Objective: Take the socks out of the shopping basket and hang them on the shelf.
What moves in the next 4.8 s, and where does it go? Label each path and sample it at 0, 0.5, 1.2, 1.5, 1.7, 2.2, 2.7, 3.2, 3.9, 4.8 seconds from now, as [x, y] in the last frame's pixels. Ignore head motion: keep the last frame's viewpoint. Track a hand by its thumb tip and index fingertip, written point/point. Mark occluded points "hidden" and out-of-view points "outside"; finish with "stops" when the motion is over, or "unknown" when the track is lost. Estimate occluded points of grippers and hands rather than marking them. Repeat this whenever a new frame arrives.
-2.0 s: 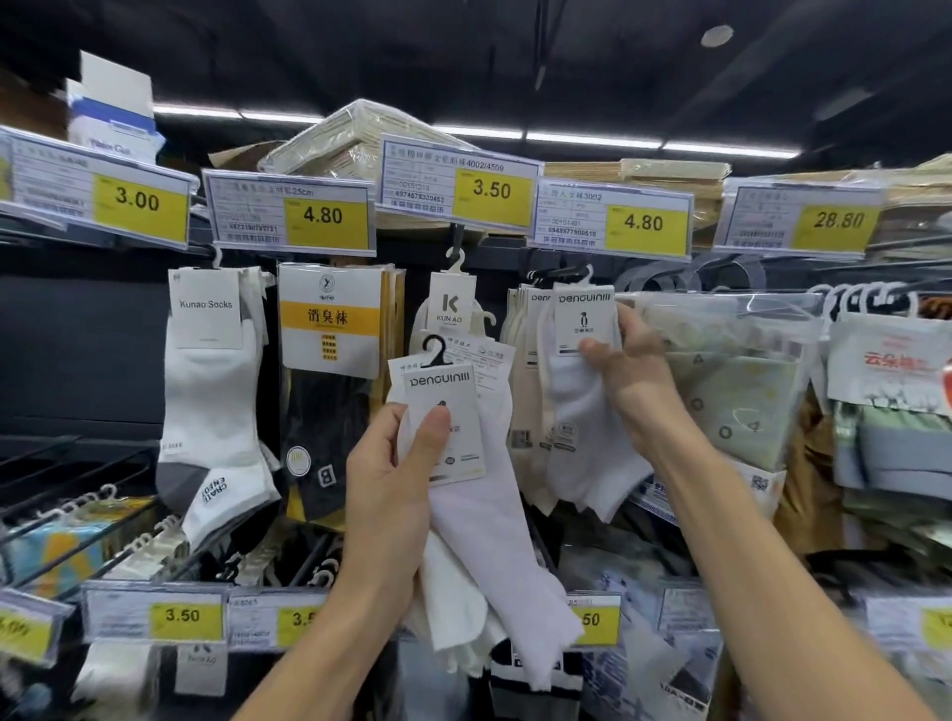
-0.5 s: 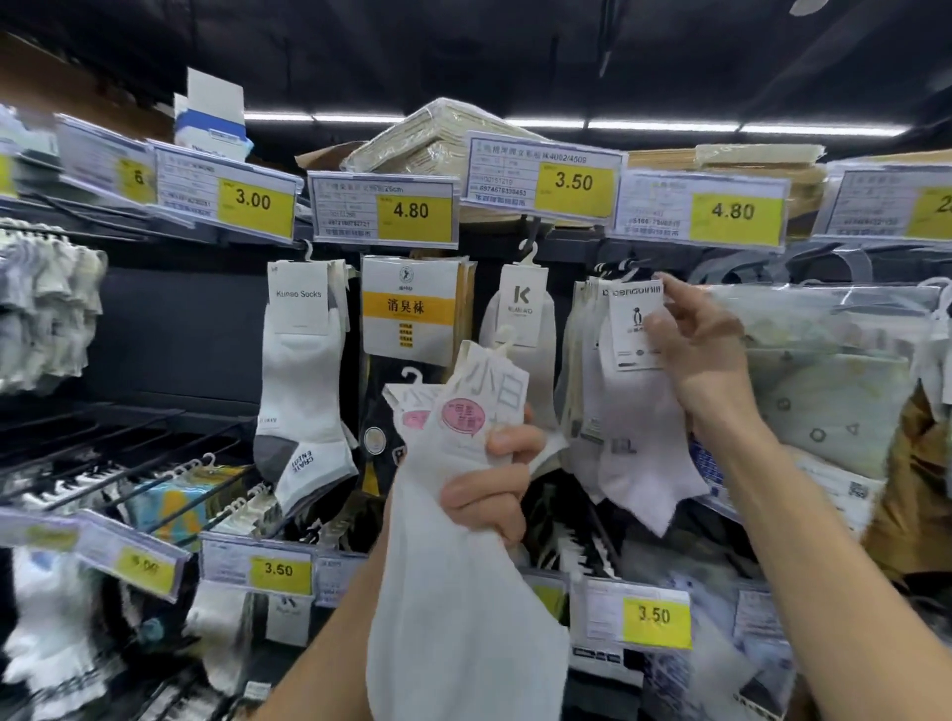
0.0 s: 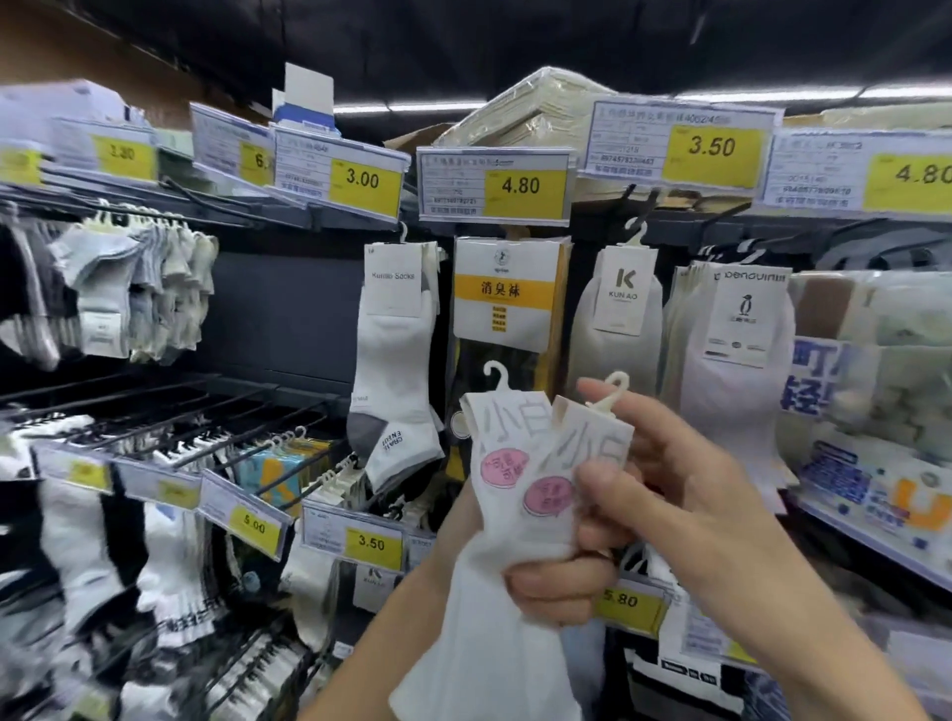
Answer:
white socks with pink stickers: [513, 580] [357, 501] [226, 366] [270, 352] [297, 325] [312, 321] [236, 342] hidden hidden hidden
right hand: [573, 466]/[568, 393] [396, 419]/[406, 332] [273, 261]/[288, 227] [317, 255]/[342, 225] [329, 237]/[347, 208] [338, 267]/[382, 230] [321, 548]/[325, 552] unknown

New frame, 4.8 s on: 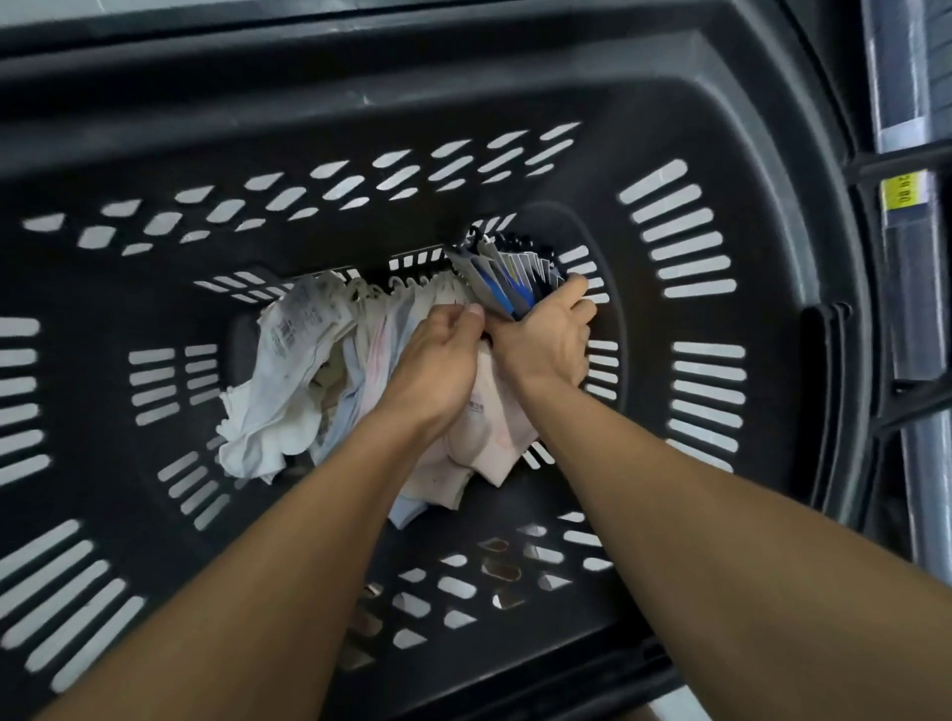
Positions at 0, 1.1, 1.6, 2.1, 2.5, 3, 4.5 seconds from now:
bundle of assorted dark socks: [513, 290] [522, 339] [529, 367] [519, 375] [522, 385] [521, 395] [528, 385]
left hand: [471, 297]/[475, 302] [477, 360]/[446, 301] [483, 386]/[452, 316] [530, 356]/[471, 310] [512, 319]/[467, 279] [499, 332]/[477, 288] [470, 325]/[475, 321]
right hand: [480, 306]/[559, 287] [504, 339]/[543, 303] [524, 368]/[572, 328] [504, 391]/[547, 318] [564, 331]/[558, 291] [502, 282]/[508, 302] [507, 370]/[580, 362]

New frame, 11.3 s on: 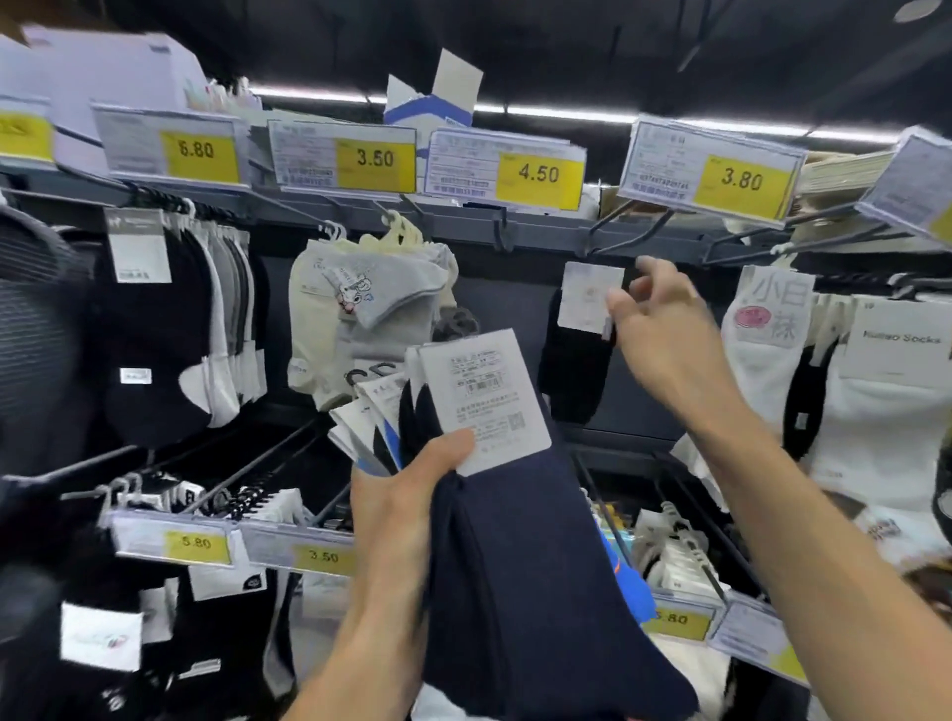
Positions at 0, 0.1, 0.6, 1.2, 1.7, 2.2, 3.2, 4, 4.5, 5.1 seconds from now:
bundle of assorted dark socks: [483, 520] [490, 518] [518, 519] [512, 502] [508, 512] [517, 513] [491, 487] [505, 502] [510, 506] [510, 510]
navy socks with white label: [535, 550] [540, 539] [597, 541] [609, 526] [640, 371] [601, 359] [595, 316] [595, 316] [595, 316] hidden
charcoal and black socks with white labels: hidden hidden hidden hidden [543, 536] [542, 530] [589, 506] [645, 431] [604, 360] [581, 339]
blue socks with orange trim: hidden hidden hidden hidden [600, 536] [608, 536] hidden [547, 529] [551, 526] [563, 565]
left hand: [483, 438]/[459, 404] [499, 449]/[458, 394] [551, 447]/[497, 376] [567, 457]/[494, 382] [500, 453]/[466, 404] [505, 448]/[479, 397] [547, 451]/[484, 380] [498, 462]/[454, 407] [499, 460]/[458, 404] [542, 456]/[492, 383]
right hand: [604, 289]/[627, 260] [543, 354]/[557, 309] [600, 406]/[584, 364] [592, 401]/[614, 326] [659, 303]/[677, 250] [612, 312]/[627, 259] [601, 403]/[586, 337] [637, 354]/[649, 317] [613, 306]/[633, 256] [499, 448]/[513, 360]

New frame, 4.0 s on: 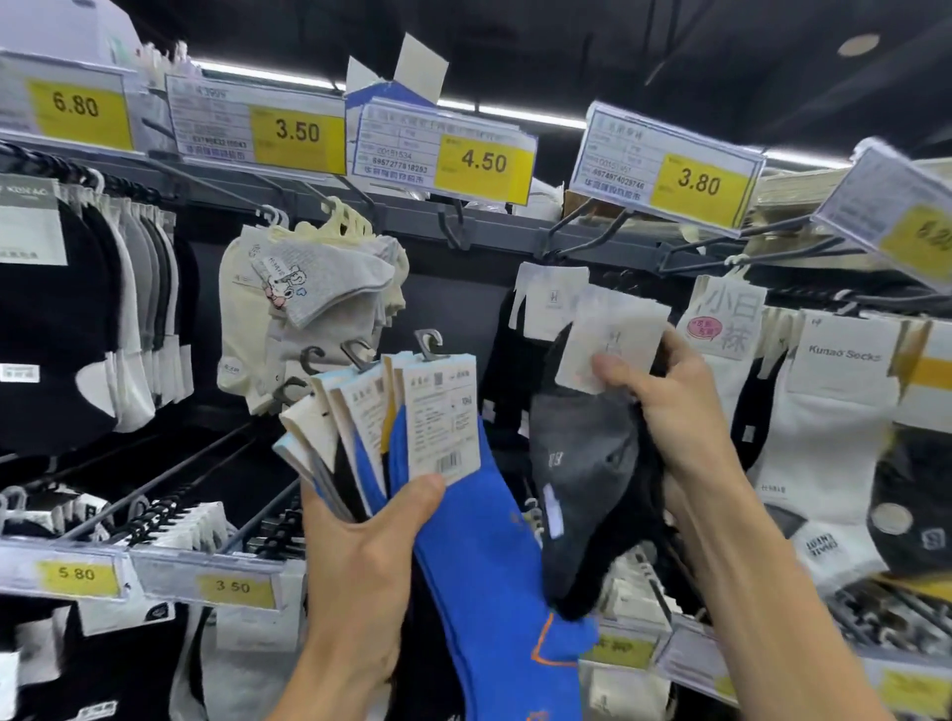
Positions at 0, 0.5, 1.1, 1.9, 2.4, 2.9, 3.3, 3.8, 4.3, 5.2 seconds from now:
bundle of assorted dark socks: [439, 528] [444, 532] [443, 538] [413, 545] [419, 536] [405, 533] [386, 532] [380, 537] [386, 545] [407, 552]
charcoal and black socks with white labels: [595, 446] [558, 368] [497, 349] stops
black socks with yellow heel: hidden hidden hidden [445, 572] [494, 547] [536, 467] [479, 340] [467, 348] [463, 346] [421, 319]
blue socks with orange trim: [483, 557] [488, 555] [499, 601] [528, 548] [542, 581] [609, 610] [506, 389] [494, 396] [496, 387] [439, 322]
blue socks with orange trim: hidden hidden hidden [395, 539] [431, 592] [431, 560] [412, 558] [399, 563] [405, 573] [425, 600]
left hand: [435, 481]/[385, 420] [435, 479]/[389, 417] [482, 476]/[433, 393] [435, 459]/[420, 399] [482, 479]/[437, 389] [400, 471]/[395, 406] [382, 473]/[386, 423] [372, 471]/[378, 428] [373, 473]/[380, 427] [443, 470]/[397, 396]
right hand: [590, 364]/[604, 325] [570, 311]/[591, 260] [428, 472]/[453, 368] [541, 419]/[487, 426] [518, 418]/[468, 411] [505, 337]/[518, 295] [478, 274]/[495, 246] [481, 298]/[503, 239] [468, 286]/[481, 232] [329, 442]/[382, 347]

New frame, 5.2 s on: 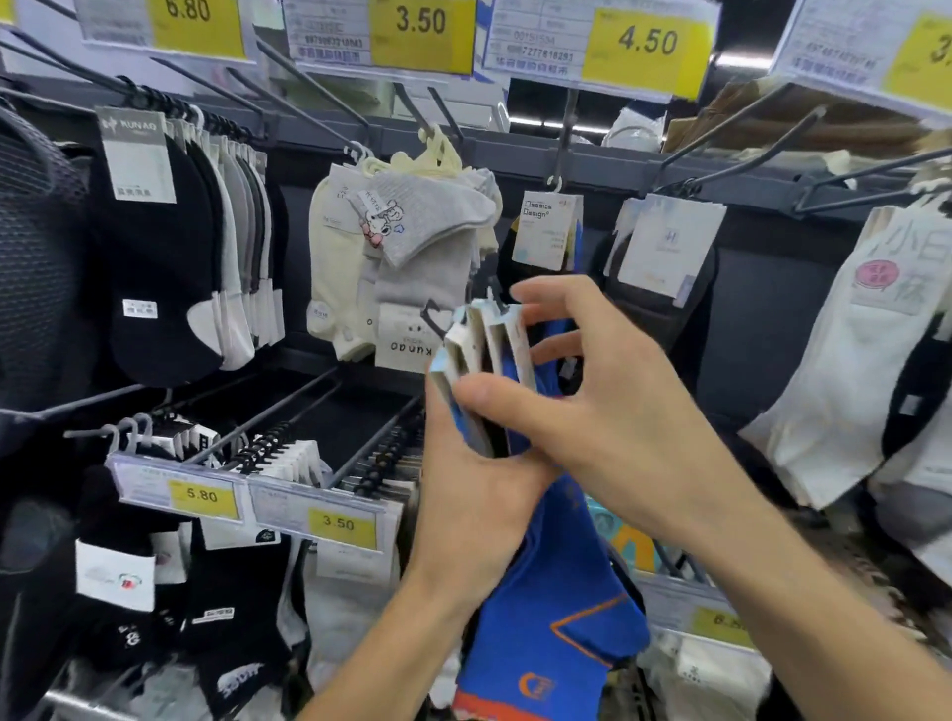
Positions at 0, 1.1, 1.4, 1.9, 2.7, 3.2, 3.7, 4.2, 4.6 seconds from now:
bundle of assorted dark socks: [528, 505] [475, 489] [491, 488] [505, 520] [487, 504] [498, 500] [498, 495] [504, 515] [501, 519]
blue socks with orange trim: [550, 557] [602, 514] [615, 535] [596, 342] [591, 365] [577, 364] [520, 294] stops
black socks with green cuff: hidden [543, 490] [554, 490] [552, 299] [544, 314] [546, 317] [563, 381] [554, 458] [568, 350]
left hand: [561, 423]/[504, 341] [534, 408]/[489, 336] [555, 417]/[503, 340] [511, 402]/[481, 369] [494, 367]/[473, 336] [505, 364]/[483, 340] [515, 374]/[480, 340] [513, 389]/[504, 336] [516, 366]/[487, 350]
right hand: [464, 380]/[504, 282] [591, 326]/[580, 272] [543, 335]/[567, 250] [566, 208]/[581, 145] [564, 193]/[580, 159] [560, 211]/[571, 180] [560, 288]/[558, 275] [538, 329]/[549, 340] [610, 180]/[609, 194]

